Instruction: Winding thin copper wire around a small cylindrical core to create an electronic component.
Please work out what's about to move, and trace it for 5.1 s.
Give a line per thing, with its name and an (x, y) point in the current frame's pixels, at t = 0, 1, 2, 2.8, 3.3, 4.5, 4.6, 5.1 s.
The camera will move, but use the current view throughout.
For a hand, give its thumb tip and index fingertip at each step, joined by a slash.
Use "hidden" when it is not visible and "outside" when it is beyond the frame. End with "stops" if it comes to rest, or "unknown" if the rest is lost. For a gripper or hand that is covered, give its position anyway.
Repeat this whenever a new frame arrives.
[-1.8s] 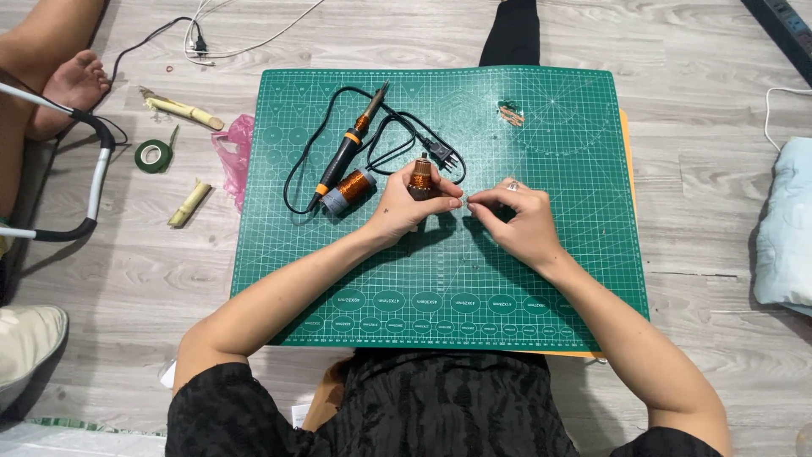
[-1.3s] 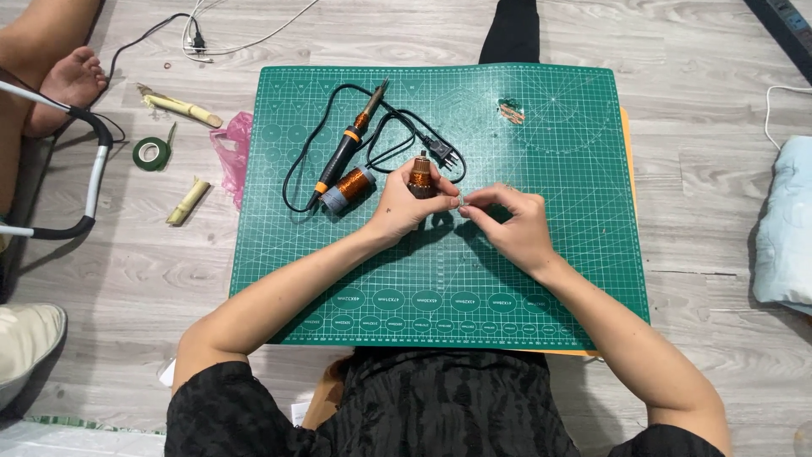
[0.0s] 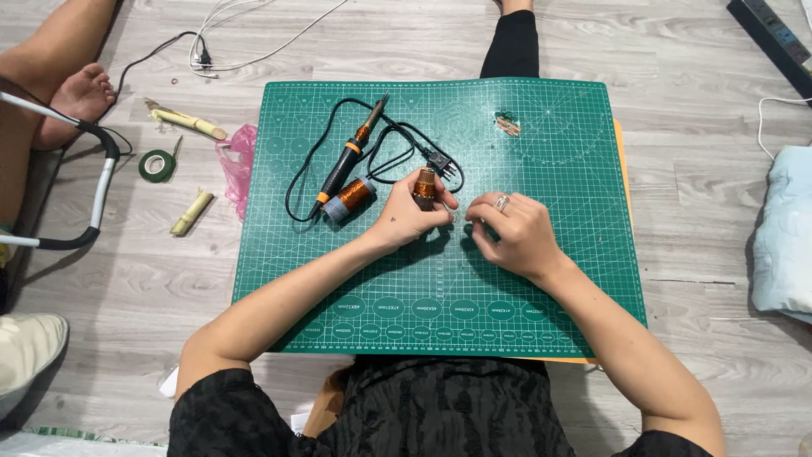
right hand: (476, 213)/(472, 219) (472, 221)/(466, 231) (491, 218)/(493, 239) (505, 200)/(503, 202) (542, 175)/(542, 186) (552, 165)/(567, 141) (549, 163)/(563, 131) (464, 208)/(456, 206)

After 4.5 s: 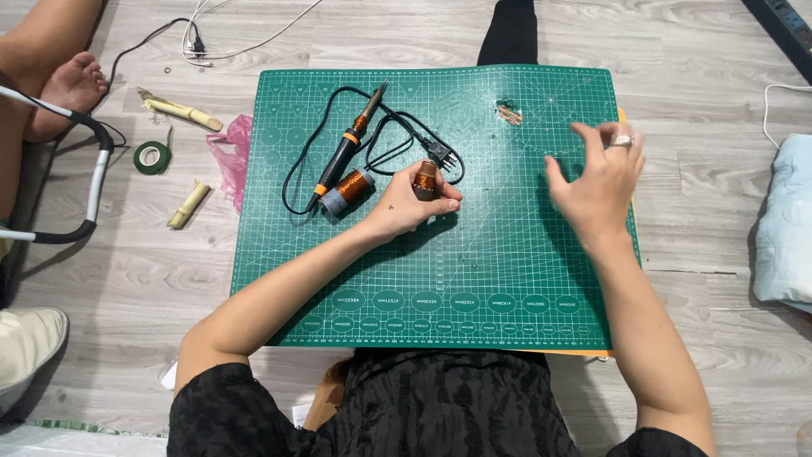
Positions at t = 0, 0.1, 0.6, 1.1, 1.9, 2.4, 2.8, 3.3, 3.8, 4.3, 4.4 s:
dark cylindrical core wound with copper wire: (425, 180) (425, 180) (429, 181) (429, 181) (438, 187) (476, 252) (480, 254) (470, 241) (472, 242) (466, 227) (463, 223)
left hand: (457, 206)/(441, 184) (457, 205)/(441, 184) (458, 205)/(444, 182) (438, 186)/(444, 189) (435, 184)/(451, 195) (483, 261)/(486, 244) (484, 265)/(487, 250) (473, 247)/(466, 231) (471, 251)/(474, 234) (469, 240)/(471, 202) (471, 235)/(473, 201)
right hand: (555, 156)/(571, 131) (552, 153)/(568, 121) (465, 200)/(457, 198) (473, 210)/(465, 214) (494, 223)/(468, 225) (489, 219)/(473, 221) (484, 210)/(480, 209) (484, 206)/(482, 208) (486, 202)/(493, 211) (484, 202)/(487, 211) (480, 200)/(486, 208)

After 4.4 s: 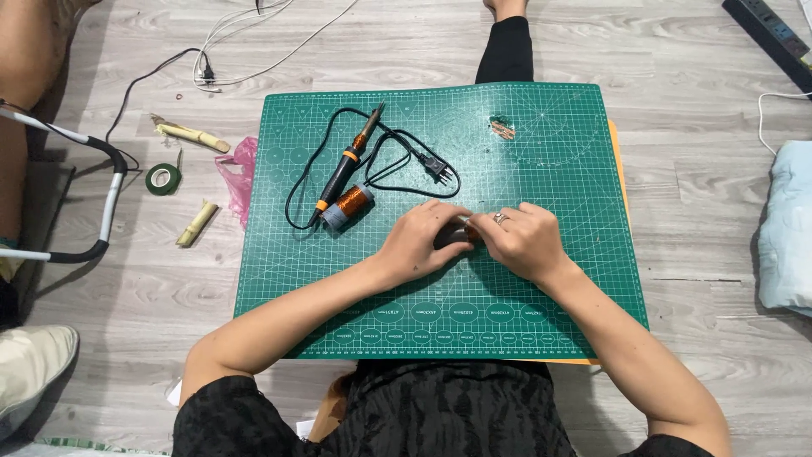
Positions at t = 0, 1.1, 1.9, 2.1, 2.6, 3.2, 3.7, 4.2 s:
dark cylindrical core wound with copper wire: (459, 235) (450, 208) (452, 211) (451, 211) (456, 217) (468, 238) (446, 198) (454, 196)
left hand: (467, 246)/(469, 213) (455, 215)/(451, 200) (456, 217)/(452, 202) (457, 217)/(452, 202) (460, 222)/(458, 206) (469, 245)/(474, 230) (451, 200)/(459, 191) (452, 190)/(463, 202)
right hand: (475, 212)/(481, 220) (477, 224)/(466, 220) (475, 224)/(468, 224) (476, 225)/(468, 225) (480, 227)/(470, 228) (482, 229)/(476, 228) (472, 218)/(458, 214) (487, 220)/(459, 218)

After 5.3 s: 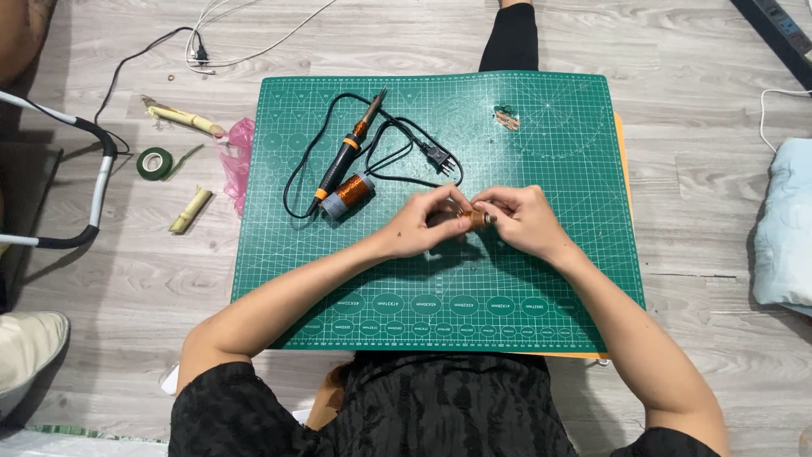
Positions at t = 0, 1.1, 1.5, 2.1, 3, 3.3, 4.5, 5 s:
dark cylindrical core wound with copper wire: (464, 218) (456, 205) (455, 201) (455, 198) (470, 244) (468, 242) (452, 193) (456, 207)
left hand: (470, 219)/(470, 208) (470, 219)/(461, 193) (465, 212)/(458, 192) (462, 204)/(457, 191) (478, 260)/(476, 228) (477, 258)/(474, 210) (460, 206)/(454, 186) (467, 214)/(464, 196)
right hand: (484, 205)/(470, 208) (484, 210)/(478, 215) (483, 217)/(469, 224) (477, 224)/(465, 236) (482, 213)/(478, 215) (483, 212)/(483, 215) (489, 204)/(473, 200) (497, 201)/(481, 201)

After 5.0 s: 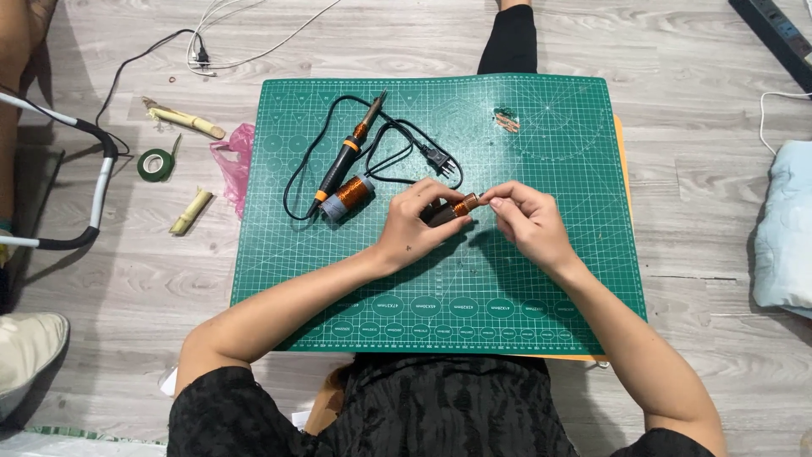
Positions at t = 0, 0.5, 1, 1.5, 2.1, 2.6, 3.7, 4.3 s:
dark cylindrical core wound with copper wire: (457, 208) (461, 216) (459, 210) (451, 194) (458, 200) (456, 200) (444, 192) (449, 198)
left hand: (468, 215)/(464, 196) (470, 221)/(468, 203) (469, 217)/(466, 197) (462, 203)/(455, 182) (457, 198)/(461, 185) (454, 193)/(461, 182) (446, 188)/(455, 177) (445, 191)/(457, 187)
right hand: (498, 201)/(482, 202) (498, 200)/(485, 199) (494, 202)/(480, 200) (486, 211)/(471, 209) (489, 208)/(467, 212) (490, 207)/(469, 206) (470, 211)/(468, 214) (468, 208)/(460, 212)

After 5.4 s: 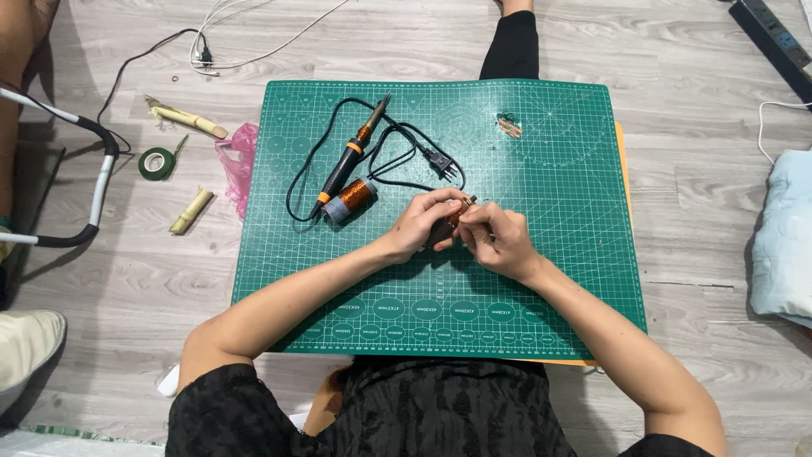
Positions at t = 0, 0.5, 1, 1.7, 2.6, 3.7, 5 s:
left hand: (456, 201)/(471, 206) (454, 226)/(469, 193) (457, 216)/(466, 190) (459, 219)/(468, 191) (456, 217)/(473, 199) (459, 223)/(467, 184) (453, 211)/(470, 190)
right hand: (465, 215)/(462, 221) (475, 212)/(469, 214) (473, 220)/(474, 222) (473, 230)/(469, 236) (480, 214)/(469, 220) (472, 213)/(463, 219) (473, 225)/(472, 222)

